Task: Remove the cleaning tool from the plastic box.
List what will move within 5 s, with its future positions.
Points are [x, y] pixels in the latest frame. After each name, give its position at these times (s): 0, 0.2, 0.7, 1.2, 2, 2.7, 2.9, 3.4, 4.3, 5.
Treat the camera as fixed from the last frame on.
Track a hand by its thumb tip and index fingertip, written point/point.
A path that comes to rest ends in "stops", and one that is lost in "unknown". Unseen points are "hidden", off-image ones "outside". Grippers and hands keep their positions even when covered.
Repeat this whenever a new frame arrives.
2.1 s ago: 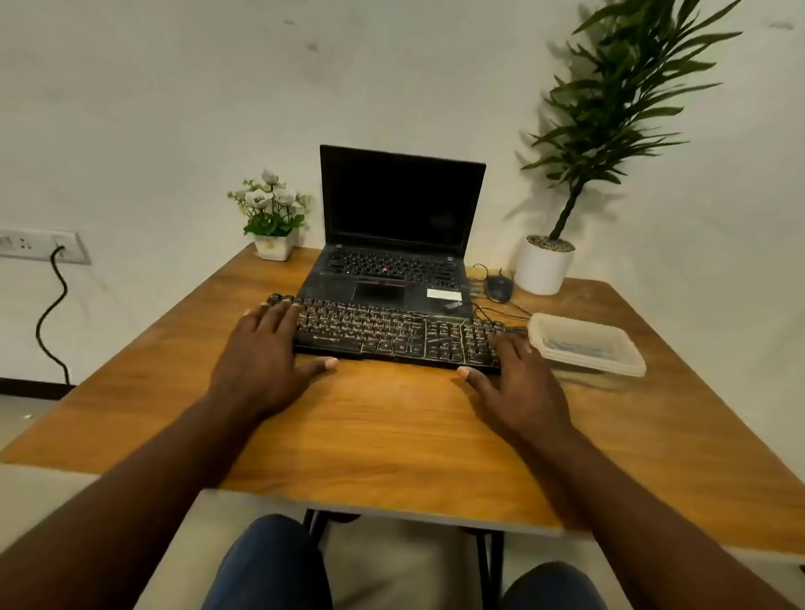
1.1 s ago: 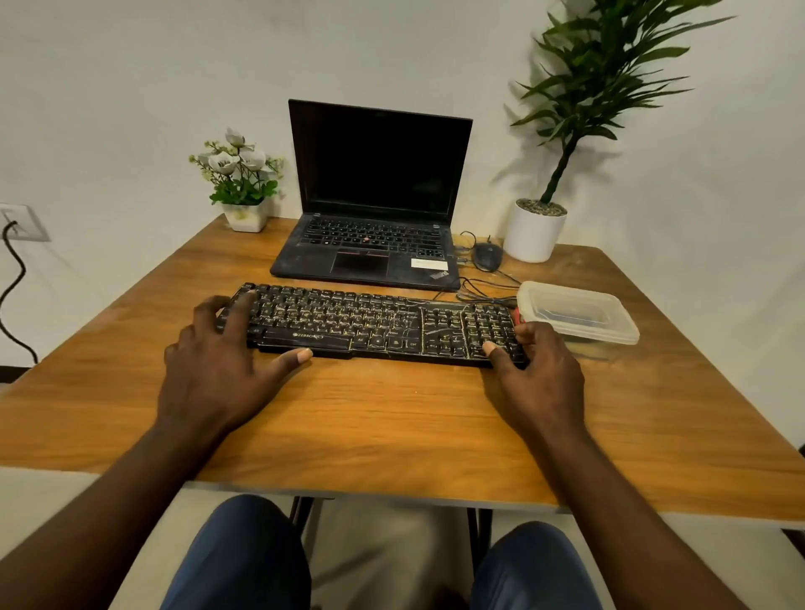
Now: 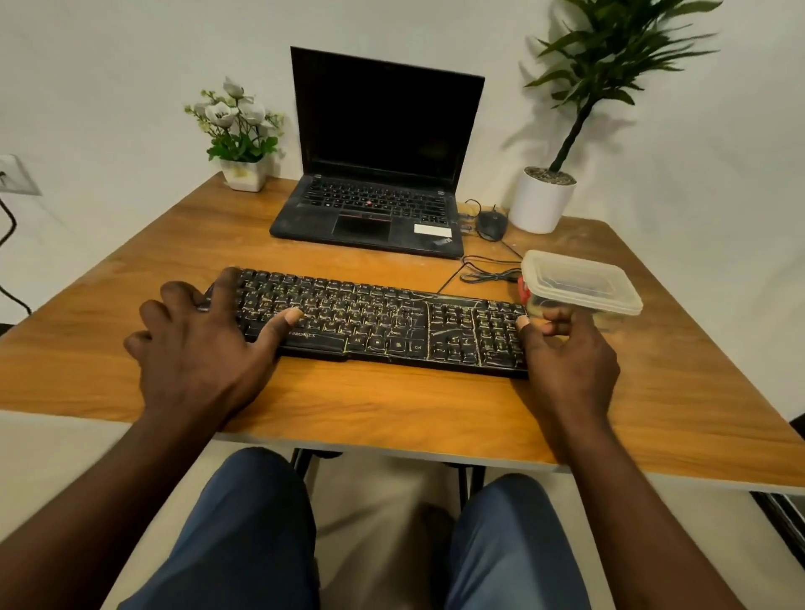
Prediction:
black external keyboard: [365, 323] [368, 331] [371, 335] [372, 334] [377, 347] [371, 350] stops
clear plastic box: [579, 298] [579, 298] [579, 298] [579, 298] [579, 298] [579, 298] [579, 298] [582, 298] [569, 305] [560, 309]
translucent plastic lid: [581, 280] [581, 280] [581, 280] [581, 280] [581, 280] [581, 280] [581, 280] [580, 279] [590, 257] [537, 246]
left hand: [290, 306]/[229, 273] [291, 314]/[229, 278] [305, 323]/[246, 283] [306, 325]/[248, 283] [311, 347]/[250, 299] [501, 350]/[461, 284] [559, 345]/[523, 287] [578, 307]/[548, 243] [614, 248]/[555, 269] [522, 251]/[517, 252]
right hand: [528, 315]/[546, 314] [529, 318]/[553, 317] [519, 319]/[544, 322] [517, 323]/[544, 327] [528, 336]/[554, 336] [540, 325]/[559, 331] [581, 316]/[597, 319] [629, 288]/[644, 303] [635, 284]/[653, 293] [636, 293]/[645, 296]

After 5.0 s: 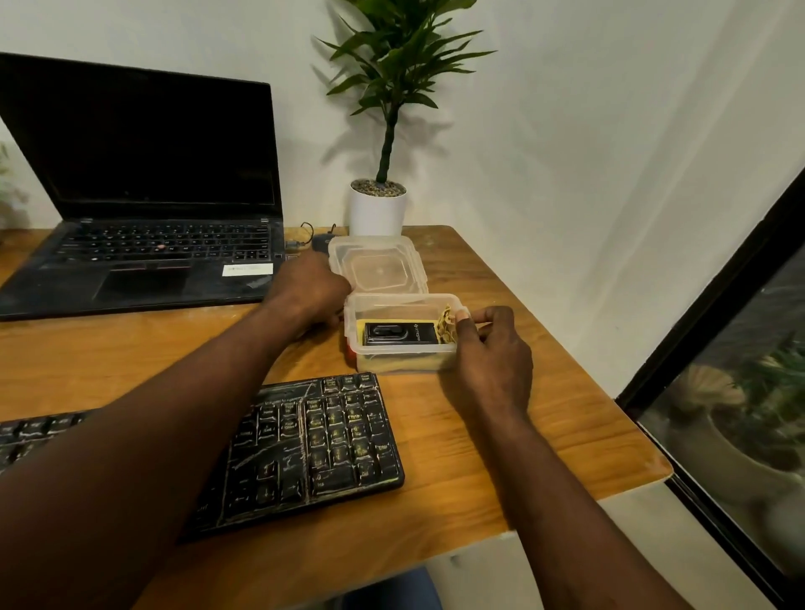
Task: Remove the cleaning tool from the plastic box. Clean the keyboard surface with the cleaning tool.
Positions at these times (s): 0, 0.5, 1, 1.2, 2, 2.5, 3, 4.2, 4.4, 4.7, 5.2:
clear plastic box: [405, 336] [409, 335] [405, 336] [408, 335] [436, 316] [436, 316] [436, 316] [436, 316] [436, 316] hidden hidden
translucent plastic lid: [377, 267] [390, 278] stops
black cleaning brush tool: [401, 333] [407, 335] [404, 336] [403, 321] [207, 407] outside outside outside outside outside outside
left hand: [345, 281]/[341, 283] [400, 331]/[389, 309] [400, 340]/[382, 310] [409, 326]/[377, 291] [260, 420]/[220, 345] outside outside outside outside outside outside
right hand: [466, 310]/[476, 310] [468, 307]/[476, 311] [463, 306]/[476, 311] [471, 303]/[485, 308] [250, 374]/[310, 323] [55, 440]/[97, 369] outside outside outside outside outside

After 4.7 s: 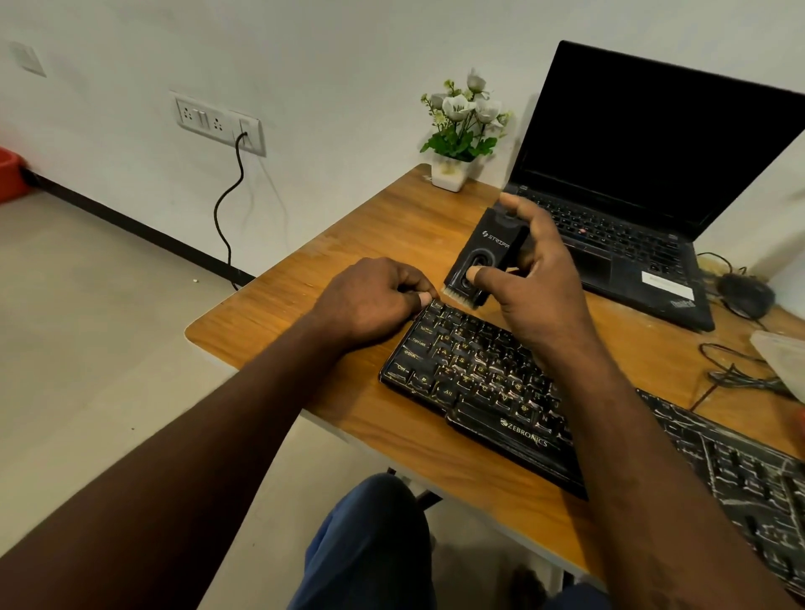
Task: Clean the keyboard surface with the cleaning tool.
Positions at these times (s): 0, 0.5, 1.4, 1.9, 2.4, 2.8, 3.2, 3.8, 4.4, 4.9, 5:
black cleaning brush tool: [485, 257] [471, 265] [453, 268] [452, 266] [442, 268] [433, 280] [448, 267] [450, 266] [441, 277] [440, 274] [434, 282]
left hand: [424, 291]/[433, 303] [424, 291]/[431, 297] [417, 299]/[423, 310] [421, 295]/[424, 307] [397, 298]/[421, 296] [401, 295]/[421, 282] [390, 297]/[423, 297] [389, 294]/[423, 297] [394, 296]/[422, 297] stops
right hand: [472, 277]/[506, 195] [461, 285]/[491, 202] [447, 296]/[469, 213] [447, 292]/[458, 218] [437, 294]/[450, 219] [431, 309]/[436, 244] [441, 294]/[454, 231] [439, 295]/[453, 234] [435, 305]/[447, 245] [436, 303]/[444, 249] [432, 312]/[439, 257]

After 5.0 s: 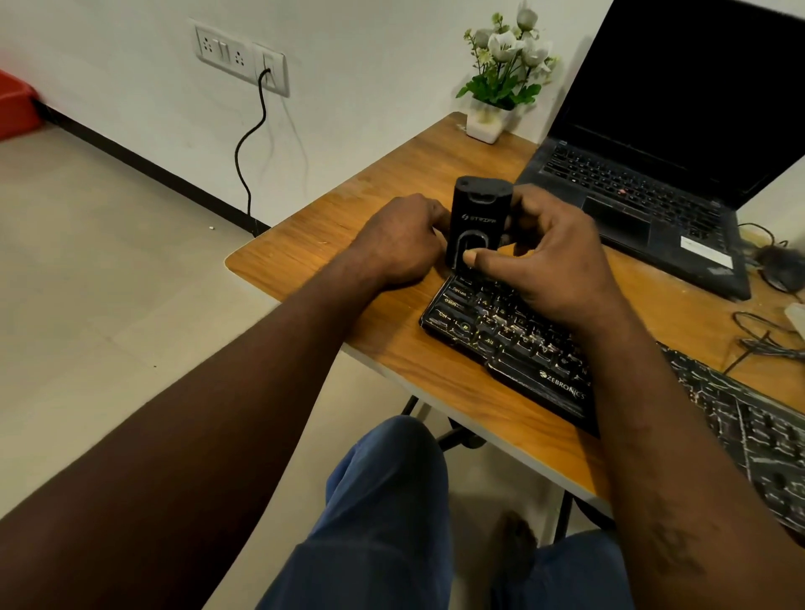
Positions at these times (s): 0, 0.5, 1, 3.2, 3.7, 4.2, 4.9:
black cleaning brush tool: [477, 225] [474, 228] [468, 231] [442, 262] [446, 253] [443, 286] [442, 324]
right hand: [473, 256]/[484, 200] [470, 259]/[477, 208] [465, 261]/[474, 209] [449, 293]/[448, 244] [450, 286]/[448, 234] [444, 317]/[445, 253] [446, 348]/[448, 299]

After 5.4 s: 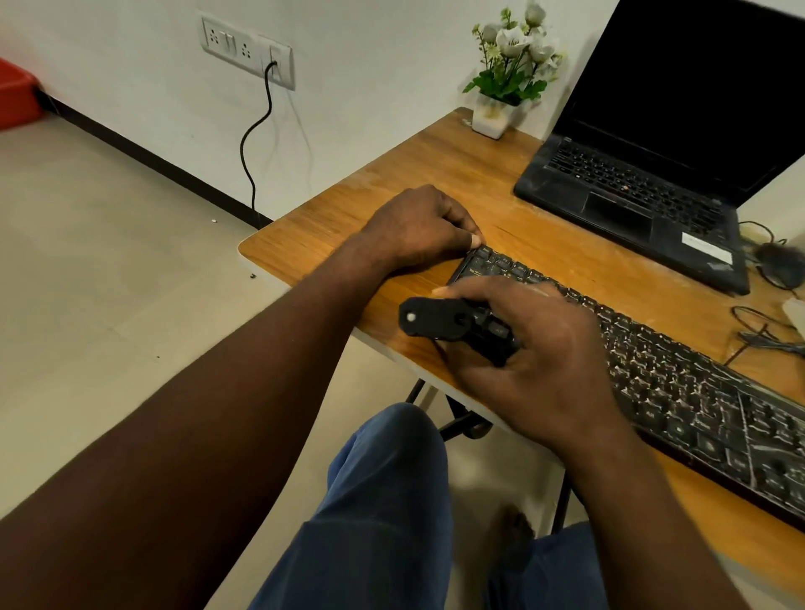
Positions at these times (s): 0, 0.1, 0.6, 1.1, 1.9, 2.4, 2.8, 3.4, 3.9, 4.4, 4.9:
black cleaning brush tool: [439, 322] [428, 312] [461, 336] [468, 265] [431, 278] [543, 311] [529, 245] [499, 210] [519, 201] [512, 196] [506, 200]
left hand: [475, 236]/[473, 240] [476, 235]/[474, 240] [477, 237]/[474, 239] [458, 235]/[462, 243] [466, 238]/[470, 240] [479, 234]/[472, 238] [455, 254]/[449, 269] [455, 257]/[451, 267] [466, 245]/[448, 262] stops
right hand: [449, 339]/[447, 294] [439, 334]/[439, 287] [470, 356]/[468, 309] [459, 293]/[482, 233] [439, 306]/[437, 247] [531, 347]/[544, 276] [515, 275]/[537, 218] [494, 235]/[509, 181] [508, 222]/[529, 187] [506, 216]/[526, 165] [501, 218]/[519, 170]

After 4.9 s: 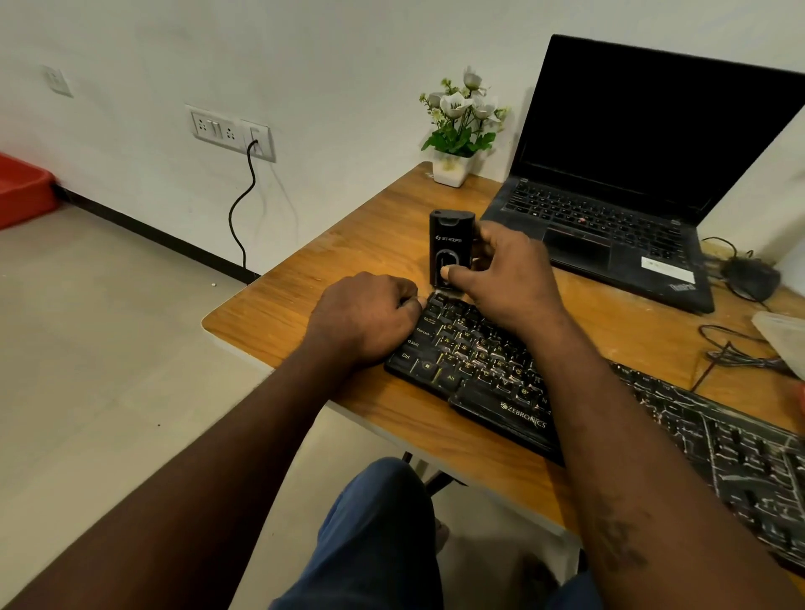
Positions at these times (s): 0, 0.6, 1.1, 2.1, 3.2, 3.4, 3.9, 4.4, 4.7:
black cleaning brush tool: [450, 250] [462, 252] [465, 258] [461, 269] [497, 253] [500, 237] [486, 241] [459, 257] [463, 257]
left hand: [420, 291]/[399, 316] [420, 290]/[396, 317] [421, 290]/[396, 316] [422, 291]/[397, 316] [422, 289]/[401, 316] [420, 288]/[402, 314] [433, 278]/[427, 286] [428, 283]/[423, 298] [430, 280]/[429, 297]
right hand: [446, 268]/[459, 222] [457, 268]/[470, 226] [462, 273]/[473, 228] [457, 289]/[465, 235] [489, 265]/[502, 228] [502, 239]/[529, 190] [479, 259]/[510, 177] [453, 276]/[474, 184] [454, 270]/[489, 187]

